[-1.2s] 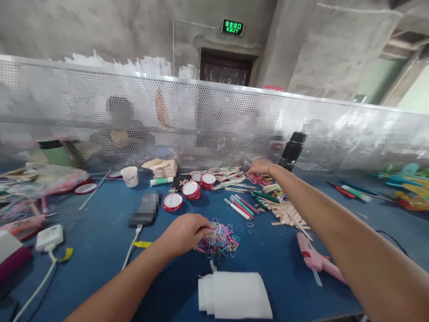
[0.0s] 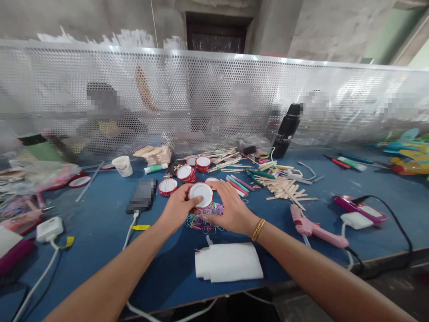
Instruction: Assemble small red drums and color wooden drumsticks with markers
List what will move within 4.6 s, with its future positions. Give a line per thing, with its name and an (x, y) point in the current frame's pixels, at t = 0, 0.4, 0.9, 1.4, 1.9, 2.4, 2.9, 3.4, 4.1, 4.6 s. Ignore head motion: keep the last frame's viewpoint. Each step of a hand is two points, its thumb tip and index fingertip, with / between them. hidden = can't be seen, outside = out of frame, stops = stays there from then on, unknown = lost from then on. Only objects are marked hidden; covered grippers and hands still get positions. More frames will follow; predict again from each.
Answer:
red-rimmed white drum disc: (200, 194) (212, 188) (238, 178) (215, 189) (213, 185) (209, 193) (205, 197) (211, 192) (214, 189) (216, 187)
left hand: (206, 197)/(202, 189) (197, 187)/(201, 189) (200, 194)/(201, 192) (205, 197)/(207, 191) (205, 193)/(208, 186) (199, 186)/(203, 189) (204, 195)/(203, 196) (180, 177)/(196, 176) (206, 198)/(203, 188) (198, 190)/(199, 181)
right hand: (202, 217)/(205, 184) (209, 202)/(214, 179) (243, 177)/(240, 184) (221, 187)/(220, 191) (222, 186)/(217, 191) (206, 206)/(210, 183) (207, 211)/(207, 186) (209, 206)/(212, 182) (211, 201)/(216, 179) (214, 197)/(219, 176)

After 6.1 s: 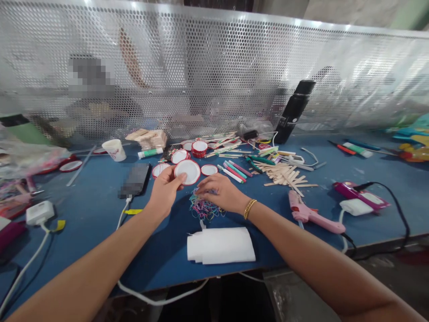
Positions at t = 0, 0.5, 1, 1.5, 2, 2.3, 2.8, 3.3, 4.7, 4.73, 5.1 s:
red-rimmed white drum disc: (187, 172) (187, 172) (192, 179) (196, 186) (193, 182) (193, 184) (192, 183) (195, 185) (196, 183) (194, 183) (187, 182)
right hand: (198, 196)/(196, 197) (198, 209)/(197, 210) (201, 186)/(202, 192) (203, 181)/(204, 184) (202, 186)/(202, 184) (201, 186)/(201, 185) (205, 182)/(206, 185) (209, 179)/(209, 182) (206, 184)/(208, 186) (208, 182)/(209, 184) (208, 191)/(207, 190)

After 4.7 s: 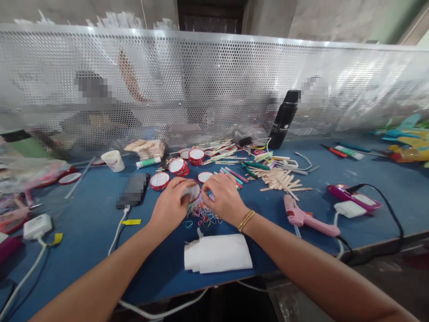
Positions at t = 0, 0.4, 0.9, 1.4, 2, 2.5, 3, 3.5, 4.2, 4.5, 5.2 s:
left hand: (185, 195)/(197, 185) (180, 194)/(190, 187) (180, 193)/(189, 187) (181, 192)/(188, 187) (184, 191)/(189, 188) (184, 191)/(189, 187) (184, 190)/(190, 188) (184, 190)/(190, 187) (197, 197)/(197, 191) (200, 200)/(201, 198) (192, 192)/(196, 195)
right hand: (204, 190)/(206, 192) (205, 198)/(204, 197) (191, 222)/(192, 225) (201, 200)/(203, 201) (205, 216)/(197, 205) (207, 221)/(204, 219) (209, 209)/(206, 209) (211, 205)/(206, 208) (211, 174)/(202, 171) (207, 181)/(196, 175) (212, 178)/(203, 172)

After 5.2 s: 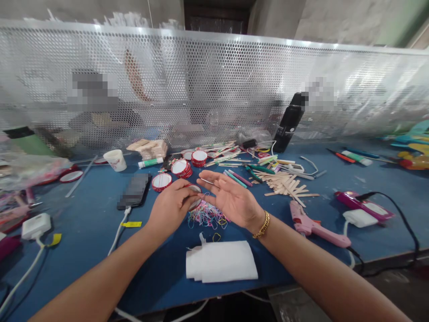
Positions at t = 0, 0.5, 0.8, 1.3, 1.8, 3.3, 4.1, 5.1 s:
red-rimmed white drum disc: (193, 196) (195, 196) (193, 196) (190, 196) (192, 196) (195, 199) (183, 191) (196, 200)
left hand: (195, 195)/(199, 199) (197, 195)/(201, 200) (195, 197)/(197, 203) (192, 193)/(197, 195) (192, 195)/(198, 196) (201, 200)/(202, 202) (184, 191)/(185, 196) (200, 199)/(200, 186)
right hand: (218, 182)/(208, 176) (204, 195)/(204, 196) (206, 197)/(208, 201) (216, 200)/(215, 204) (217, 212)/(212, 212) (204, 201)/(204, 202) (202, 211)/(202, 212) (195, 228)/(203, 188)

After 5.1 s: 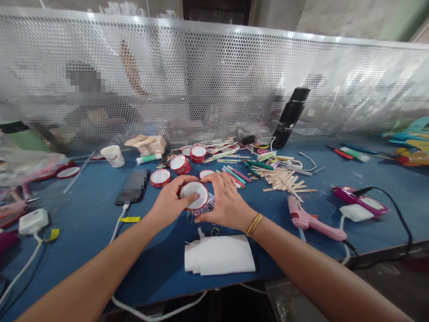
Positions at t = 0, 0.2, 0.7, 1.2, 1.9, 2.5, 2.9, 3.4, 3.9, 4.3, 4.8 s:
red-rimmed white drum disc: (194, 195) (195, 198) (197, 200) (194, 198) (181, 186) (185, 188) (191, 194) (191, 202) (192, 206) (193, 206) (199, 192)
left hand: (198, 194)/(198, 181) (199, 197)/(199, 184) (200, 200)/(199, 188) (199, 197)/(194, 185) (189, 181)/(178, 176) (189, 186)/(181, 176) (194, 188)/(195, 180) (193, 186)/(196, 188) (193, 190)/(194, 196) (191, 189)/(195, 193) (205, 208)/(204, 177)
right hand: (193, 223)/(201, 184) (193, 223)/(201, 187) (194, 226)/(201, 190) (194, 215)/(200, 193) (194, 204)/(191, 204) (200, 198)/(195, 200) (202, 194)/(199, 186) (200, 198)/(198, 193) (201, 202)/(203, 202) (200, 200)/(203, 201) (208, 191)/(208, 186)

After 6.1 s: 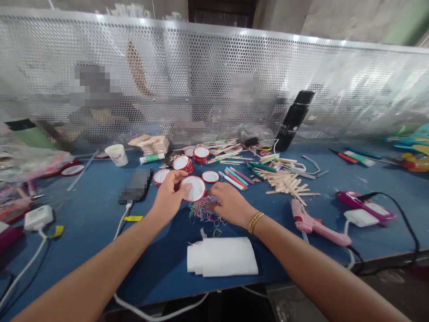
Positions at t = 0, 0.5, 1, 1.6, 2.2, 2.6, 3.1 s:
left hand: (190, 185)/(187, 176) (189, 184)/(187, 175) (189, 183)/(187, 175) (189, 185)/(185, 179) (190, 186)/(192, 186) stops
right hand: (208, 203)/(206, 200) (198, 217)/(196, 200) (216, 225)/(214, 226) (215, 194)/(214, 193) (229, 201)/(224, 203) (223, 195)/(218, 194) (228, 196)/(225, 199)

